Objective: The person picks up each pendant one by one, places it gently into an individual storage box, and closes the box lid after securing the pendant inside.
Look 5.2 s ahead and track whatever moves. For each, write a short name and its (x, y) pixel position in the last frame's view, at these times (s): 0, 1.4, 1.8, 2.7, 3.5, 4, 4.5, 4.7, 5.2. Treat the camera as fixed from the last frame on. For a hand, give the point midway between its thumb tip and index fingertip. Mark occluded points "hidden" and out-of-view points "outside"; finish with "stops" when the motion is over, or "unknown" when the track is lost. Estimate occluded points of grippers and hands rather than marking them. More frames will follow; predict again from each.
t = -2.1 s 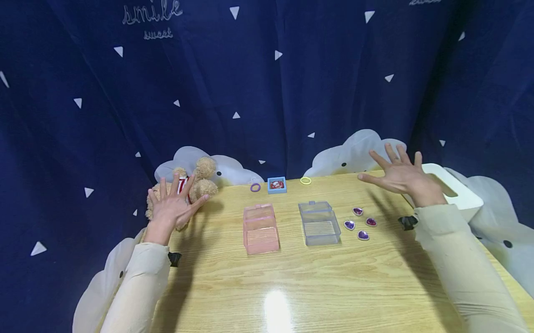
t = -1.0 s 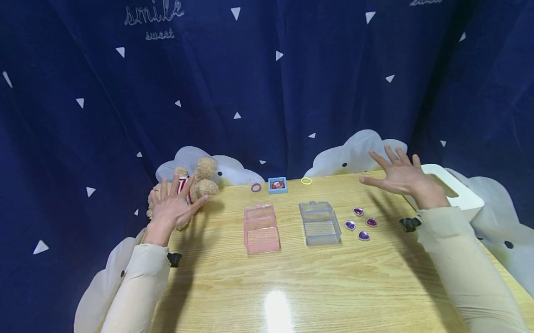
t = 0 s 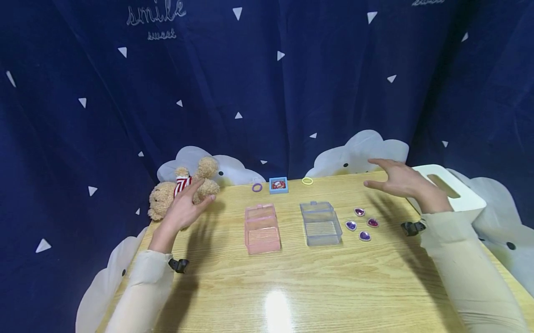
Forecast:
magenta teardrop pendant: (360, 212) (360, 212) (360, 212) (360, 212) (360, 212) (359, 211) (360, 210) (358, 209) (346, 208)
left hand: (211, 187) (251, 204) (269, 209) (299, 218) (311, 224) stops
right hand: (368, 170) (360, 193) (360, 196) (364, 207) (361, 210) (360, 212) (360, 212) (359, 211) (348, 210)

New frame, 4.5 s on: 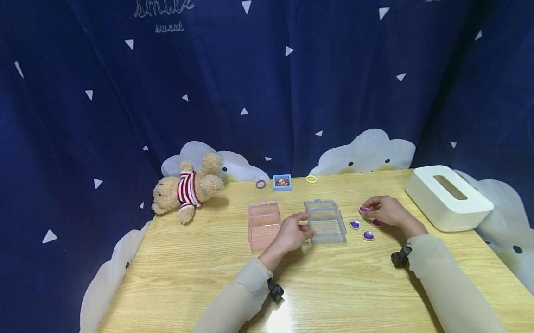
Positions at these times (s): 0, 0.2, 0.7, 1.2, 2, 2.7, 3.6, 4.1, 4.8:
magenta teardrop pendant: (365, 209) (363, 209) (352, 207) (338, 211) (329, 222) (327, 227) stops
right hand: (364, 211) (364, 210) (353, 209) (341, 214) (331, 224) (330, 229) (335, 221) (347, 211) (366, 211)

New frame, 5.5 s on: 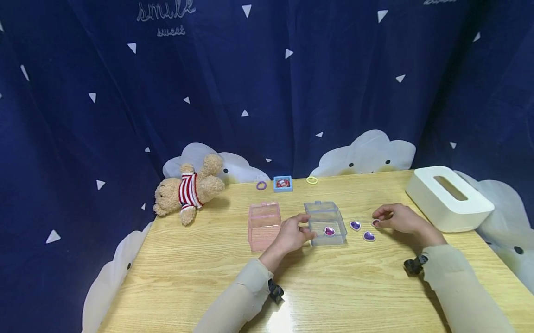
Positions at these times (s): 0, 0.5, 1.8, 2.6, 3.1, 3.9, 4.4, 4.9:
magenta teardrop pendant: (377, 223) (377, 222) (361, 211) (337, 214) (329, 221) (328, 226) (318, 231) (318, 231)
right hand: (375, 221) (376, 224) (363, 212) (340, 216) (331, 224) (330, 227) (331, 226) (335, 220)

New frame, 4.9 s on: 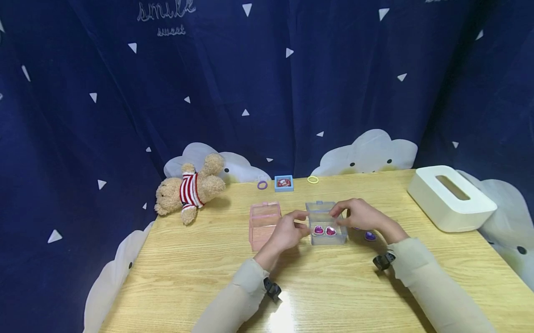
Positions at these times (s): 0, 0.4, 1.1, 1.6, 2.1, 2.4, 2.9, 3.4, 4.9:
purple teardrop pendant: (356, 225) (356, 225) (356, 225) (356, 225) (356, 225) (356, 225) (357, 224) (356, 224) (340, 209)
left hand: (312, 222) (302, 219) (276, 218) (258, 217) (252, 223) (253, 227) stops
right hand: (335, 219) (341, 212) (350, 212) (356, 212) (357, 215) (357, 220) (356, 225) (357, 226) (342, 211)

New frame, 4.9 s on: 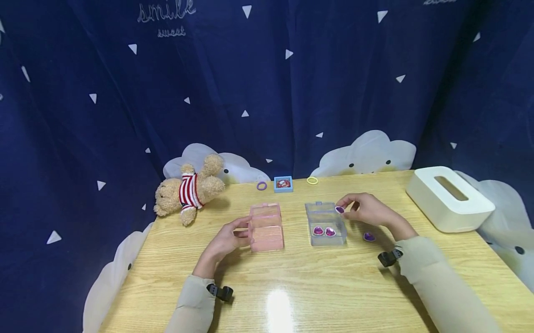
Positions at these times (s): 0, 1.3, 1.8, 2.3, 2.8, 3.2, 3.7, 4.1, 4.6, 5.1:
purple teardrop pendant: (340, 210) (286, 220) (273, 227) (271, 233) stops
right hand: (342, 211) (288, 221) (276, 229) (273, 235) (272, 236) (272, 234) (275, 228) (285, 221) (304, 217) (327, 212)

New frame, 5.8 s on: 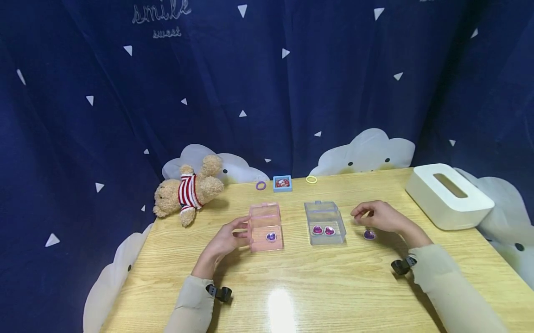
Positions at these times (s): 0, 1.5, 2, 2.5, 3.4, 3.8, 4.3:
purple teardrop pendant: (369, 235) (367, 230) (356, 217) (335, 210) (279, 219) (270, 226) (269, 233)
right hand: (356, 218) (366, 231) (358, 218) (336, 213) (282, 221) (273, 228) (271, 234)

